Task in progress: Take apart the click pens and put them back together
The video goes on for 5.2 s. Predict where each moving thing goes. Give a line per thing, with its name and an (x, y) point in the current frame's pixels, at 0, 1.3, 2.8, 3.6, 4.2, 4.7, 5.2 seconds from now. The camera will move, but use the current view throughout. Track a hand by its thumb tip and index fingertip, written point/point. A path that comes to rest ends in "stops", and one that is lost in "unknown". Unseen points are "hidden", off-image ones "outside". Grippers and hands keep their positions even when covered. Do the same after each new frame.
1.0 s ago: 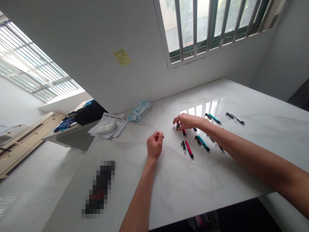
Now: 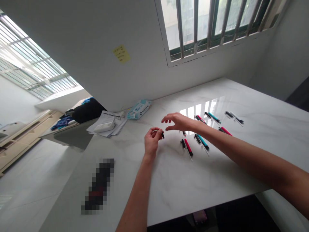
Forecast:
red click pen barrel: (184, 133) (184, 133) (184, 133) (184, 133) (184, 133) (184, 133) (176, 127)
black grip section of red pen: (163, 135) (160, 131) (165, 135) (167, 134) (163, 128) (160, 126) (163, 127)
left hand: (162, 129)/(160, 129) (165, 130)/(161, 128) (172, 134)/(168, 132) (173, 135)/(169, 132) (163, 129)/(159, 127) (165, 129)/(161, 126) (167, 130)/(164, 128)
right hand: (167, 130)/(162, 124) (164, 129)/(162, 127) (171, 132)/(172, 135) (172, 132)/(172, 134) (175, 127)/(174, 127) (184, 136)/(177, 119) (177, 136)/(169, 121)

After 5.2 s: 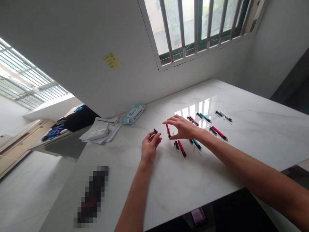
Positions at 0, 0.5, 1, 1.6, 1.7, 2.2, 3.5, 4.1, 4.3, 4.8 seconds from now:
red click pen barrel: (168, 130) (160, 137) (160, 136) (162, 138) (162, 138) (162, 138) (162, 138) (160, 138) stops
black grip section of red pen: (155, 131) (155, 132) (158, 132) (163, 134) (162, 134) (162, 134) stops
left hand: (160, 133)/(157, 132) (160, 134)/(157, 132) (163, 135)/(160, 132) (166, 136)/(164, 133) (165, 136)/(163, 133) (166, 136)/(164, 133) (166, 136)/(163, 132) (163, 135)/(160, 131) stops
right hand: (170, 138)/(161, 125) (168, 136)/(165, 129) (171, 128)/(169, 129) (164, 130)/(166, 129) (164, 131)/(165, 130) (164, 131)/(166, 129) (177, 134)/(173, 138) (174, 135)/(173, 138) (174, 135)/(173, 138) (173, 118)/(169, 121)

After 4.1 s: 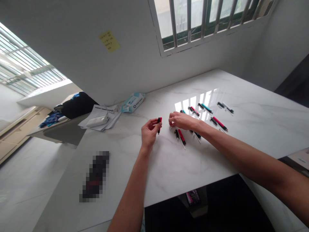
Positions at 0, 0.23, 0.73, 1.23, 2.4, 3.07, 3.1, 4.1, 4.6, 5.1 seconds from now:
thin pen ink refill: hidden hidden hidden (167, 102) (153, 113) (159, 113) (160, 114) (166, 117) stops
right hand: (174, 124)/(173, 127) (174, 124)/(173, 128) (173, 107)/(169, 110) (167, 111)/(165, 111) (171, 121)/(169, 123) (172, 115)/(167, 116) (172, 115)/(167, 116) (170, 111)/(170, 107) (169, 113)/(169, 109) (166, 120)/(165, 114)

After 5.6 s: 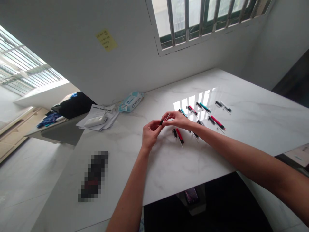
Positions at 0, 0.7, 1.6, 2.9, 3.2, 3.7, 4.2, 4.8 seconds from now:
red click pen barrel: (160, 125) (154, 124) (152, 125) (156, 126) stops
black grip section of red pen: (162, 122) (170, 105) (167, 114) (163, 122) stops
left hand: (165, 125)/(163, 123) (157, 124)/(157, 122) (155, 125)/(156, 123) (160, 125)/(161, 123) stops
right hand: (163, 125)/(163, 122) (170, 105)/(169, 106) (171, 115)/(167, 113) (167, 121)/(166, 120) stops

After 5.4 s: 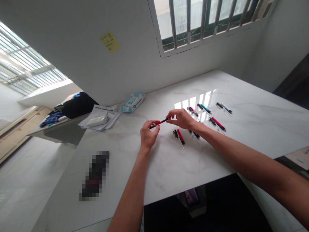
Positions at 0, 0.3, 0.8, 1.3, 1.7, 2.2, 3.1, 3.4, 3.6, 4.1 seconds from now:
red click pen barrel: (155, 124) (153, 120) (157, 120) (154, 122) (151, 124) (149, 124) (147, 124) (144, 121) stops
black grip section of teal pen: hidden hidden (181, 113) (181, 113) (181, 113) (181, 113) (179, 113) (173, 108) (159, 123) (159, 123)
left hand: (159, 125)/(159, 122) (154, 121)/(147, 116) (159, 120)/(157, 122) (153, 127)/(153, 127) (151, 128)/(152, 129) (150, 129)/(151, 129) (150, 126)/(151, 124) (156, 123)/(155, 122) (161, 123)/(158, 122) (162, 125)/(161, 124)
right hand: (167, 121)/(167, 120) (167, 118)/(168, 117) (161, 127)/(163, 126) (167, 123)/(164, 123) (176, 111)/(174, 112) (184, 113)/(176, 107) (183, 116)/(176, 110) (177, 114)/(168, 105) (163, 126)/(153, 118) (177, 111)/(175, 109)

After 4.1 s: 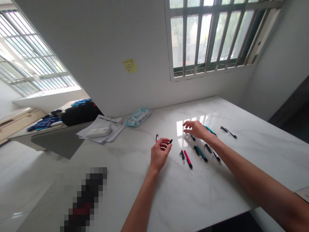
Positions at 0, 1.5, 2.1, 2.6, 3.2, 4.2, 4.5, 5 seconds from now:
teal click pen barrel: (192, 136) (192, 136) (192, 136) (192, 136) (192, 136) (192, 136) (189, 130) (173, 145)
left hand: (172, 144)/(170, 142) (174, 147)/(175, 145) (175, 147)/(176, 146) (175, 144)/(172, 139) (172, 141)/(168, 136) (173, 142)/(171, 138) stops
right hand: (185, 130)/(183, 127) (178, 143)/(178, 145) (178, 143)/(180, 145) (177, 143)/(180, 149) (199, 141)/(187, 128) (197, 142)/(186, 131) (191, 138)/(184, 125) (178, 151)/(169, 134)

